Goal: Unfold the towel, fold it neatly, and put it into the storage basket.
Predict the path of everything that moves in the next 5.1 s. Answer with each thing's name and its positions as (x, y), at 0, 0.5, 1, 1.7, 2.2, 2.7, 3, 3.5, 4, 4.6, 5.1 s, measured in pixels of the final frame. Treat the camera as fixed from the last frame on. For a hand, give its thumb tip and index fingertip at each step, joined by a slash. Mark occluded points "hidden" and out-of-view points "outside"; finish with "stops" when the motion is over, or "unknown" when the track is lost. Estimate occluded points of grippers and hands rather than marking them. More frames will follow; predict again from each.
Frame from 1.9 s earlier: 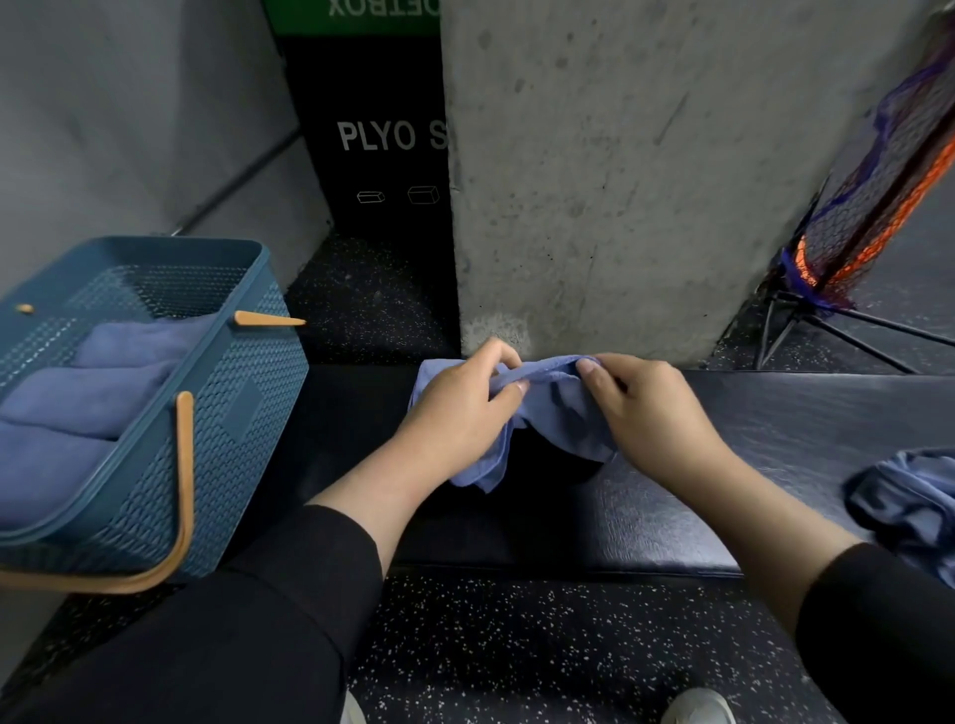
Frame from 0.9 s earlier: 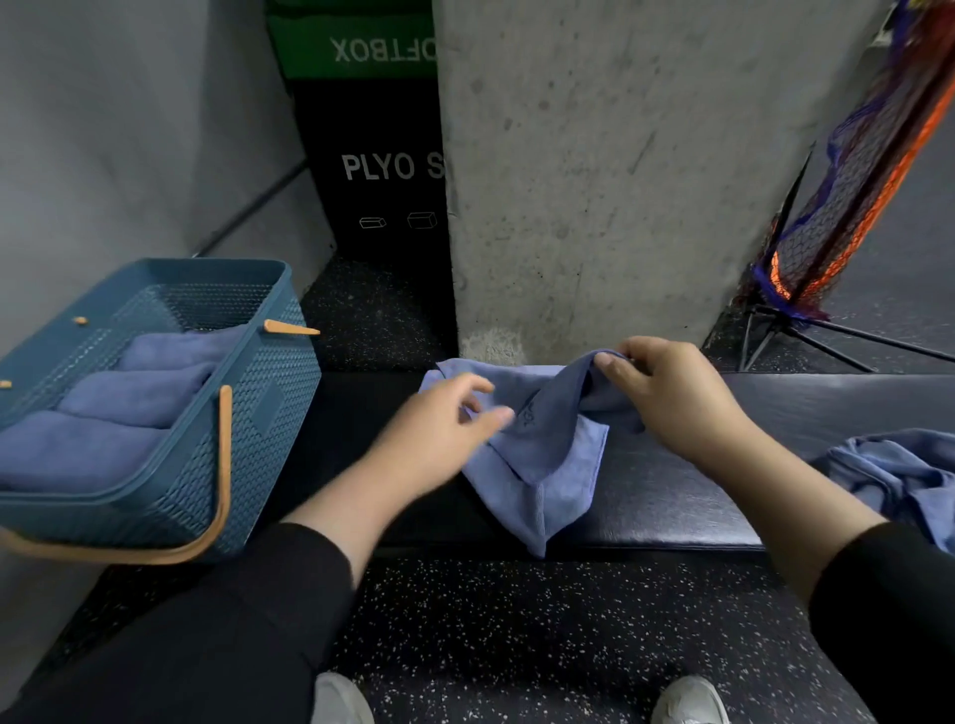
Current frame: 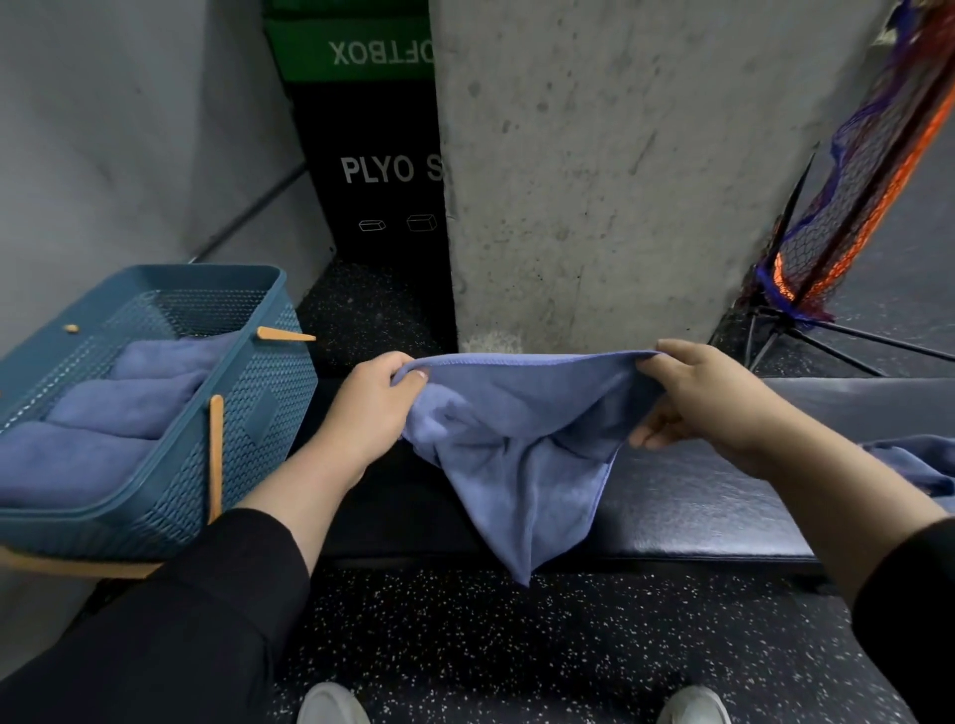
blue towel: (525, 445) (528, 454) (535, 163) (530, 430) (534, 490) (535, 461) (538, 457) (535, 483) (535, 460) (534, 492) (535, 472)
left hand: (416, 371)/(426, 387) (442, 422)/(416, 432) outside (410, 441)/(394, 476) (429, 468)/(424, 507) (445, 382)/(431, 409) (454, 385)/(443, 407) (448, 451)/(426, 478) (417, 340)/(416, 368) (445, 422)/(427, 445) (419, 364)/(416, 384)
right hand: (644, 363)/(632, 381) (646, 389)/(634, 408) outside (694, 409)/(704, 436) (646, 438)/(655, 466) (614, 378)/(615, 402) (610, 381)/(616, 408) (617, 450)/(635, 484) (647, 335)/(620, 355) (622, 413)/(639, 444) (644, 353)/(655, 385)

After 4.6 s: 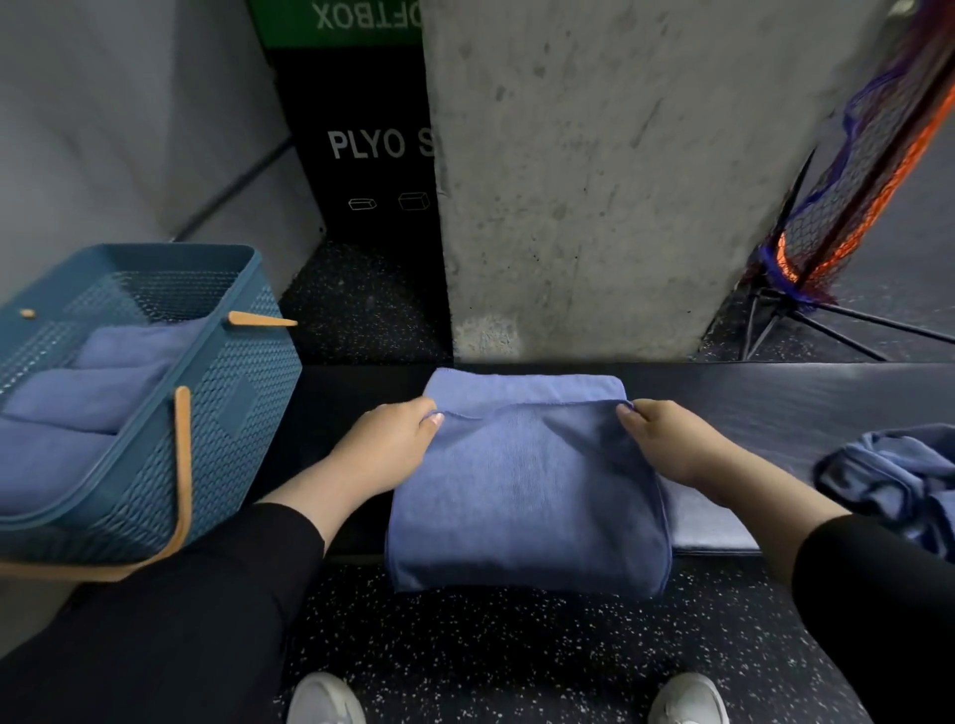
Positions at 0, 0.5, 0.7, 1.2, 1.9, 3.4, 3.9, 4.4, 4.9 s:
blue towel: (528, 485) (530, 465) (530, 486) (530, 483) (529, 472) (542, 487) (525, 459) stops
left hand: (435, 412)/(416, 436) (406, 350)/(403, 372) (435, 392)/(431, 395) (445, 403)/(436, 400) (391, 365)/(363, 397) (380, 364)/(378, 362) (435, 384)/(430, 364) (452, 479)/(449, 439) (408, 545)/(414, 533)
right hand: (622, 402)/(639, 435) (646, 338)/(657, 373) (602, 396)/(606, 379) (603, 389)/(604, 382) (658, 352)/(650, 351) (715, 360)/(705, 387) (593, 393)/(603, 367) (614, 521)/(595, 484) (656, 520)/(644, 512)

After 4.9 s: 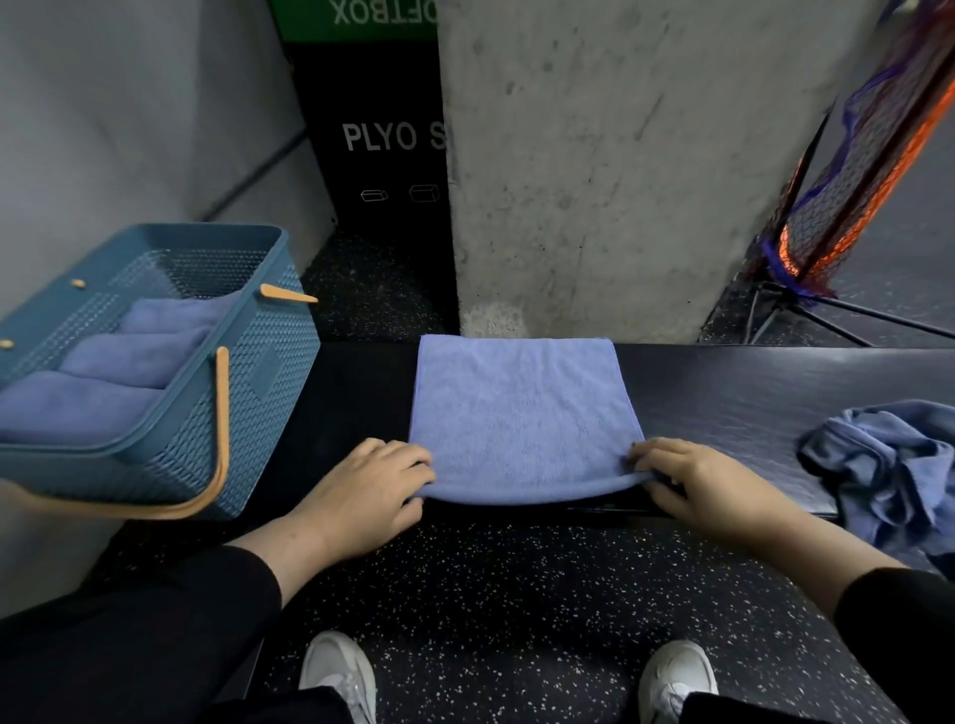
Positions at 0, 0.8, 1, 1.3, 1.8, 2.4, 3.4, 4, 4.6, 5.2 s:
blue towel: (522, 421) (535, 450) (536, 451) (531, 453) (509, 426) (516, 414) (524, 447) (520, 437) stops
left hand: (419, 499)/(423, 491) (422, 399)/(413, 412) (429, 399)/(423, 403) (460, 414)/(475, 394) (458, 423)/(437, 433) (458, 480)/(485, 447) (481, 451)/(488, 447) (467, 391)/(451, 356) (488, 455)/(474, 400) (484, 477)/(482, 448)
right hand: (646, 481)/(635, 475) (638, 387)/(638, 404) (627, 395)/(633, 398) (595, 401)/(597, 399) (563, 414)/(559, 401) (563, 443)/(549, 442) (574, 430)/(584, 452) (550, 376)/(569, 366) (554, 443)/(541, 399) (560, 457)/(554, 443)

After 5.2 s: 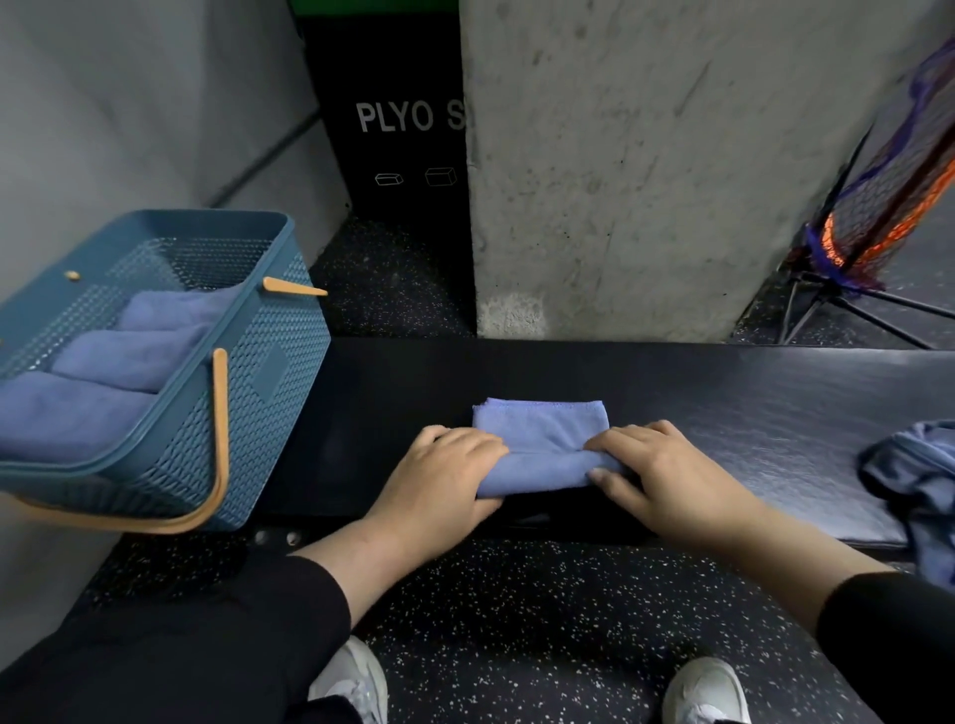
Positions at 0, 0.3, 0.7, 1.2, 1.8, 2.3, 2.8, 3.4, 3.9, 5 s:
blue towel: (542, 448) (544, 437) (543, 427) (540, 439) (485, 375) (113, 228) outside outside outside outside
blue towel with Yoga Fitness print: (916, 481) (916, 481) (916, 481) (916, 481) hidden hidden hidden hidden hidden outside
left hand: (507, 492)/(504, 458) (508, 435)/(478, 446) (516, 421)/(529, 378) (524, 450)/(512, 389) (455, 344)/(436, 295) outside outside outside outside (775, 426)/(758, 403)
right hand: (592, 474)/(584, 457) (582, 435)/(594, 428) (562, 399)/(557, 397) (545, 456)/(545, 399) (493, 383)/(471, 343) (116, 207)/(139, 205) outside outside/(18, 385) (11, 321)/(11, 297) (954, 505)/outside

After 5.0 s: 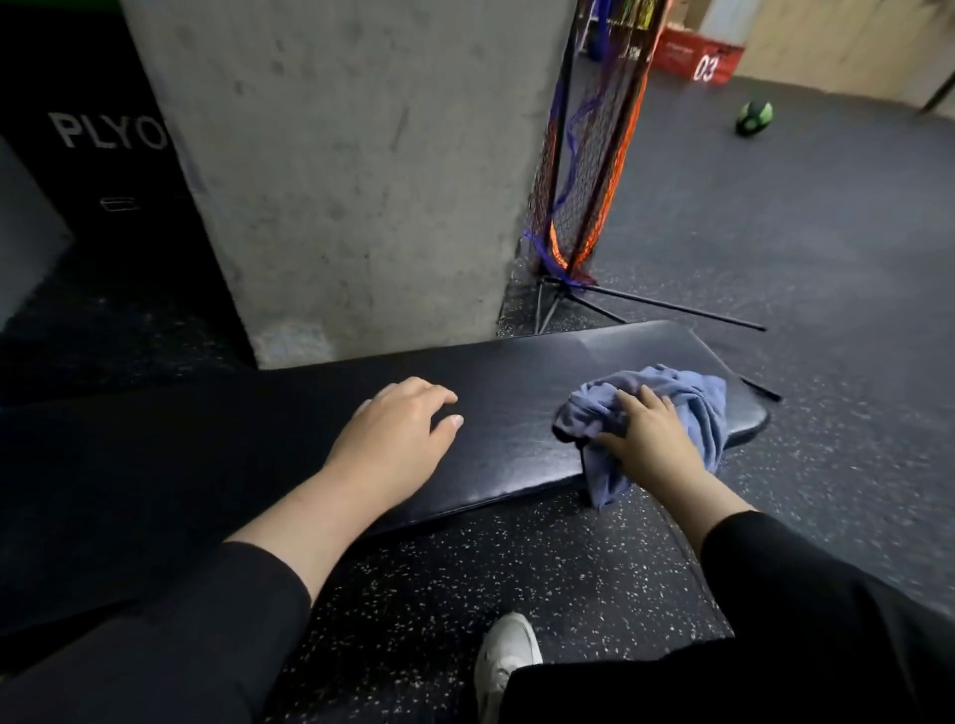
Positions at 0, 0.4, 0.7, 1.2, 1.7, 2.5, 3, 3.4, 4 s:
blue towel with Yoga Fitness print: (634, 418) (610, 403) (640, 363) (601, 315) (372, 352) (211, 423) (106, 466) (81, 512) (262, 422)
left hand: (456, 409)/(453, 392) (451, 407)/(449, 394) (452, 407)/(451, 392) (420, 369)/(421, 350) (379, 328)/(335, 254) (102, 293)/(137, 358) outside outside (117, 226)/(72, 193)
right hand: (602, 437)/(615, 406) (641, 357)/(633, 366) (678, 271)/(666, 282) (646, 79)/(614, 102) (386, 112)/(358, 139) (270, 304)/(291, 340) (217, 352)/(302, 346) (387, 276)/(409, 303) (340, 256)/(387, 196)

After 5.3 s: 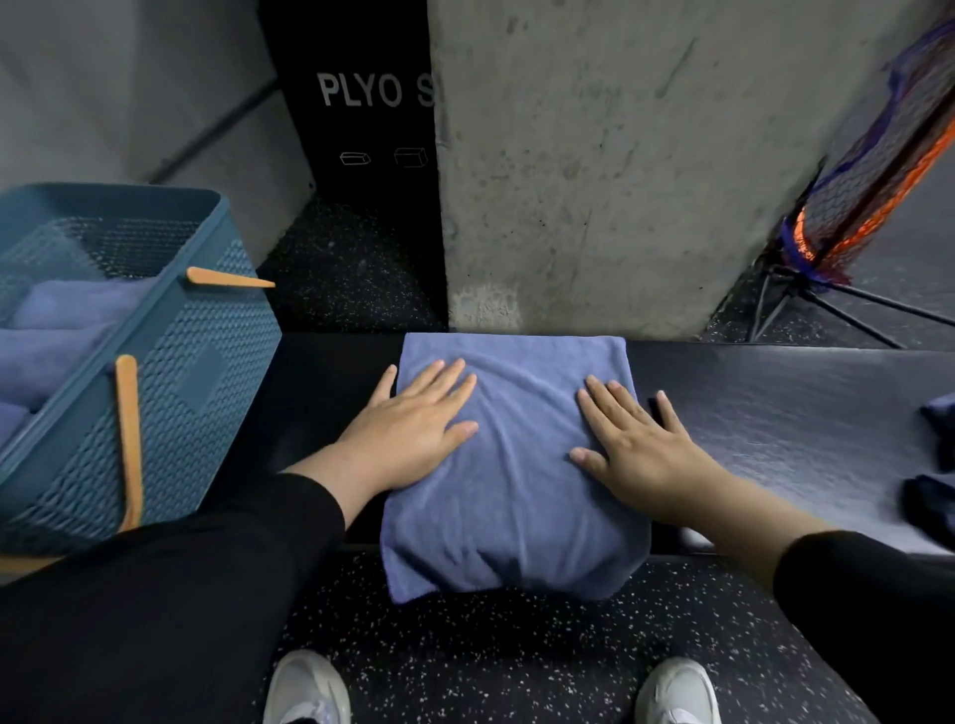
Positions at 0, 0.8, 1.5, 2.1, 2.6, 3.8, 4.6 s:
blue towel with Yoga Fitness print: (515, 463) (523, 451) (523, 424) (536, 379) (549, 287) (542, 438) (543, 465)
left hand: (471, 421)/(471, 370) (424, 569)/(443, 514) (425, 464)/(388, 503) (409, 341)/(423, 367) (411, 237)/(433, 274) (418, 337)/(420, 371) (433, 439)/(412, 473)
right hand: (578, 449)/(582, 389) (625, 550)/(612, 526) (585, 513)/(597, 497) (691, 389)/(680, 384) (719, 267)/(706, 248) (668, 354)/(663, 382) (673, 452)/(690, 482)

